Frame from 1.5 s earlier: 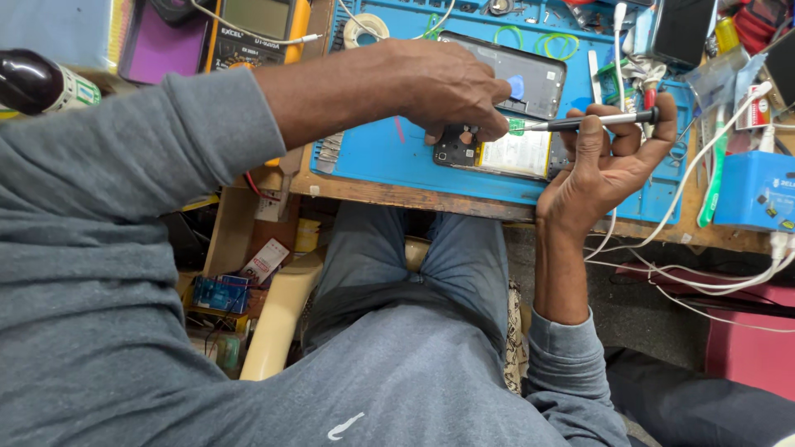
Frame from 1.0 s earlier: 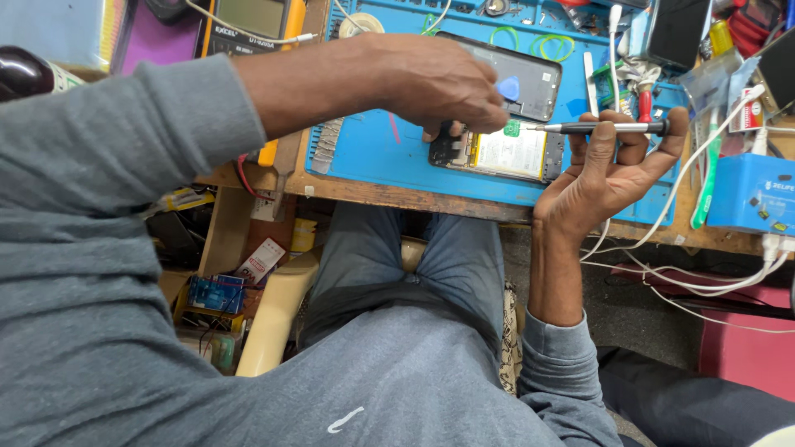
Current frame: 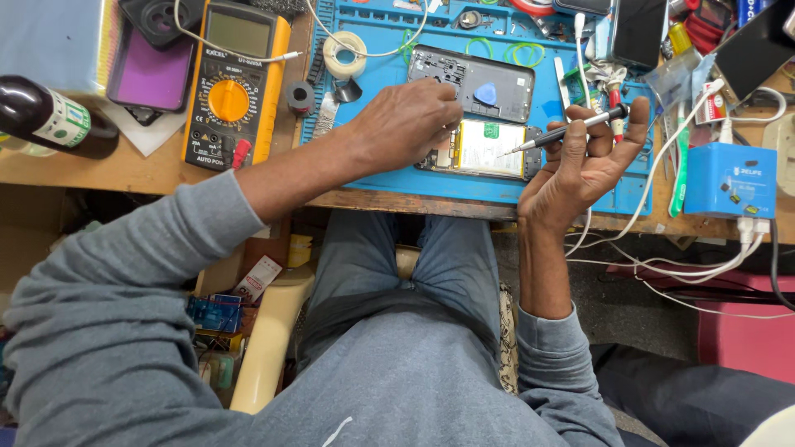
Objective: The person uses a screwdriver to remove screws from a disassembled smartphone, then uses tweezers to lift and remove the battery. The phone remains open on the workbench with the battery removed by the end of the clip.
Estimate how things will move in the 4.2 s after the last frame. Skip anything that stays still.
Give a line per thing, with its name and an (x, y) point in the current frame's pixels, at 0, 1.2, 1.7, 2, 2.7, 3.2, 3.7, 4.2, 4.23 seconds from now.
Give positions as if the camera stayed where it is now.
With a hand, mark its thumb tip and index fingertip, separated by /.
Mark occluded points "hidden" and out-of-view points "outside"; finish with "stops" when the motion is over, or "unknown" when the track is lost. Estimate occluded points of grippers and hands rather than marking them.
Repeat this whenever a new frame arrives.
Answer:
black and silver precision screwdriver: (565, 130) (557, 130) (584, 135) (609, 132) (532, 129) (579, 123) (528, 130) stops
opened smartphone with exposed battery: (478, 147) (478, 147) (478, 147) (477, 149) (427, 146) stops
left hand: (448, 134)/(442, 126) (443, 119)/(440, 123) (453, 142)/(457, 107) (436, 180)/(452, 120) (455, 234)/(462, 155) (390, 177)/(388, 106) (416, 192)/(429, 135) (449, 217)/(457, 161) (449, 217)/(457, 161)
right hand: (573, 124)/(642, 104) (568, 122)/(638, 100) (606, 125)/(663, 103) (600, 133)/(695, 115) (508, 135)/(578, 101) (562, 129)/(643, 82) (513, 134)/(579, 103) (505, 135)/(569, 101) (503, 135)/(565, 101)

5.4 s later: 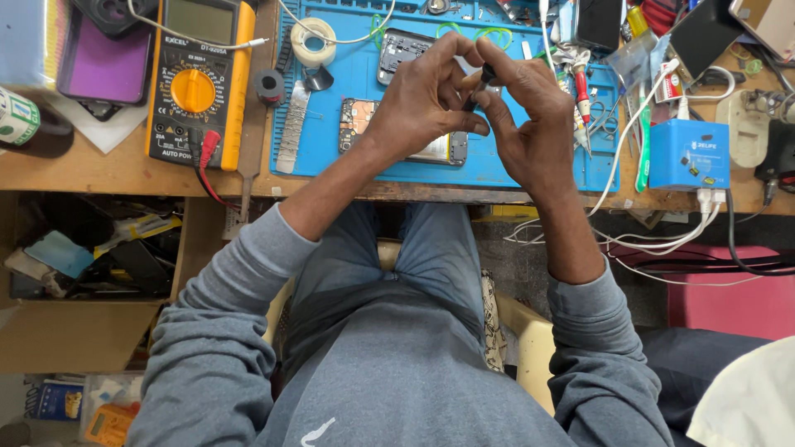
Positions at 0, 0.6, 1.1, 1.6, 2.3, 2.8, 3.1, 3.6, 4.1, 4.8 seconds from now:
black and silver precision screwdriver: (479, 89) (481, 95) (479, 95) (494, 92) (498, 90) (496, 88) (494, 89) (489, 83) (489, 82) (493, 72)
left hand: (481, 127)/(472, 66) (482, 130)/(471, 75) (477, 125)/(482, 83) (443, 131)/(444, 122) (438, 173)/(444, 109) (442, 176)/(441, 115) (441, 176)/(442, 116) (440, 175)/(443, 116) (435, 173)/(441, 115) (487, 109)/(502, 48)
right hand: (474, 103)/(485, 50) (472, 103)/(487, 53) (469, 110)/(484, 60) (480, 106)/(539, 41) (488, 93)/(532, 47) (482, 89)/(524, 36) (480, 90)/(520, 36) (477, 90)/(506, 35) (479, 95)/(507, 31) (482, 84)/(506, 22)

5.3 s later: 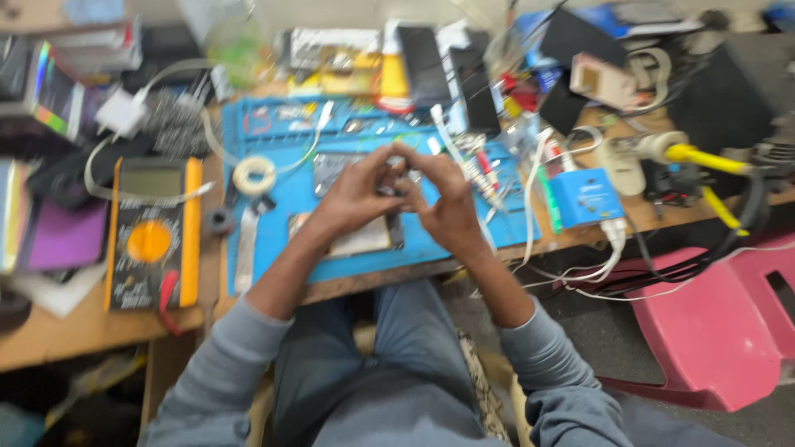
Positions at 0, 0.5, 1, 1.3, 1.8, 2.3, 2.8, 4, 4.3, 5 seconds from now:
black and silver precision screwdriver: (401, 180) (401, 181) (400, 180) (400, 185) (408, 180) (438, 173) (422, 181) (415, 177) (432, 170) (434, 195)
left hand: (403, 203)/(399, 156) (396, 200)/(396, 172) (391, 209)/(390, 185) (386, 209)/(384, 198) (391, 206)/(385, 198) (386, 192)/(386, 185) (388, 202)/(390, 194) (386, 192)/(391, 188) (395, 206)/(391, 199) (392, 241)/(387, 195)
right hand: (401, 185)/(403, 148) (396, 190)/(398, 145) (395, 196)/(400, 144) (400, 198)/(398, 144) (404, 192)/(420, 135) (430, 182)/(469, 141) (419, 188)/(445, 144) (413, 183)/(431, 131) (426, 178)/(466, 131) (424, 200)/(455, 165)

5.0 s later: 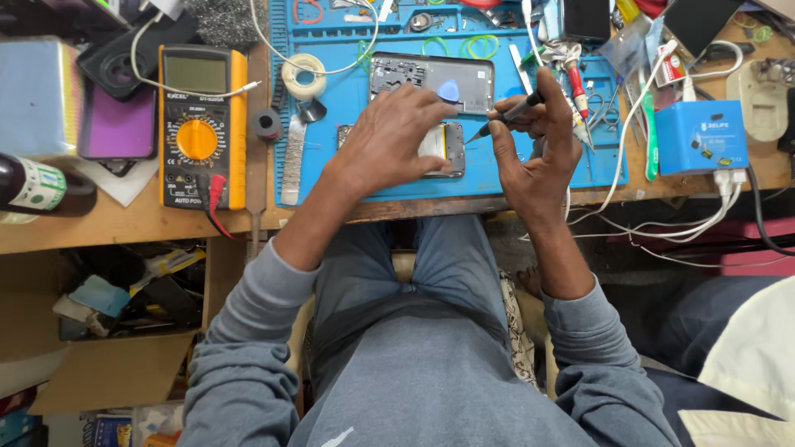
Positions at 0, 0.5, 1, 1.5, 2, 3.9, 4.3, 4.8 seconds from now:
black and silver precision screwdriver: (507, 117) (497, 126) (487, 119) (487, 114) (483, 115) (482, 121) (488, 123) (496, 121)
left hand: (447, 168)/(449, 113) (444, 179)/(443, 122) (481, 137)/(490, 59) (484, 154)/(483, 70) (476, 147)/(484, 82) unknown
right hand: (492, 122)/(543, 78) (482, 131)/(524, 87) (474, 130)/(493, 80) (483, 126)/(498, 74) (472, 129)/(492, 72) (479, 132)/(494, 81) (487, 131)/(511, 77) (491, 130)/(523, 75)

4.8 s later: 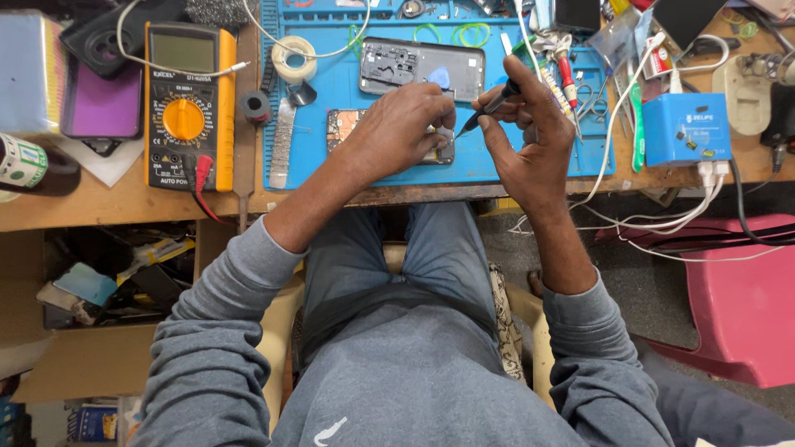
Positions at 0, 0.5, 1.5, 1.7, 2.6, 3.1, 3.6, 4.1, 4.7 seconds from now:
black and silver precision screwdriver: (486, 109) (483, 110) (479, 108) (489, 104) (485, 130) stops
left hand: (441, 139)/(442, 127) (437, 143)/(441, 133) (441, 144)/(441, 134) (444, 141)/(442, 133) (424, 167)/(437, 117) stops
right hand: (481, 119)/(512, 63) (478, 119)/(507, 63) (468, 121)/(500, 62) (480, 114)/(524, 58) (470, 139)/(507, 90) (454, 144)/(493, 94) (457, 143)/(495, 96) (455, 143)/(494, 96) (458, 139)/(502, 97)

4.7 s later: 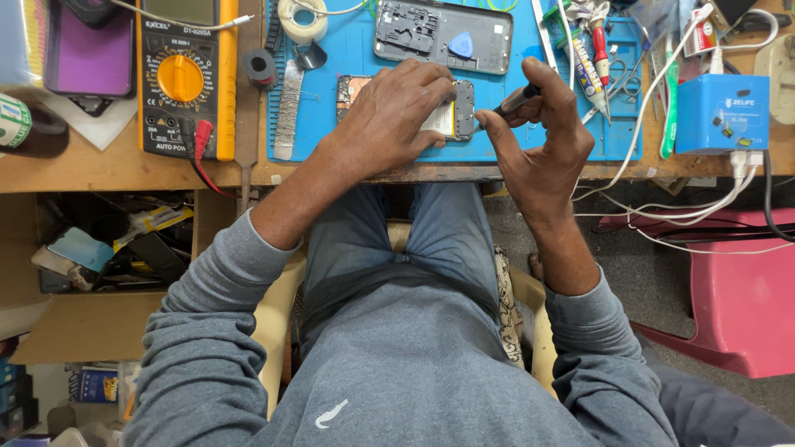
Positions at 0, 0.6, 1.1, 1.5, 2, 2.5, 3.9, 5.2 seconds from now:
black and silver precision screwdriver: (507, 107) (503, 107) (496, 110) (500, 88) (497, 90) (499, 101) (561, 74) (511, 92)
left hand: (441, 146)/(449, 94) (440, 143)/(448, 95) (440, 144)/(449, 95) (486, 115)/(504, 49) (501, 130)/(511, 39) (489, 131)/(498, 72) (461, 14)/(462, 20) (443, 146)/(454, 85)
right hand: (477, 114)/(531, 69) (478, 112)/(525, 67) (473, 119)/(511, 61) (484, 107)/(501, 55) (491, 103)/(509, 47) (482, 114)/(512, 55) (538, 85)/(640, 40) (493, 100)/(548, 44)

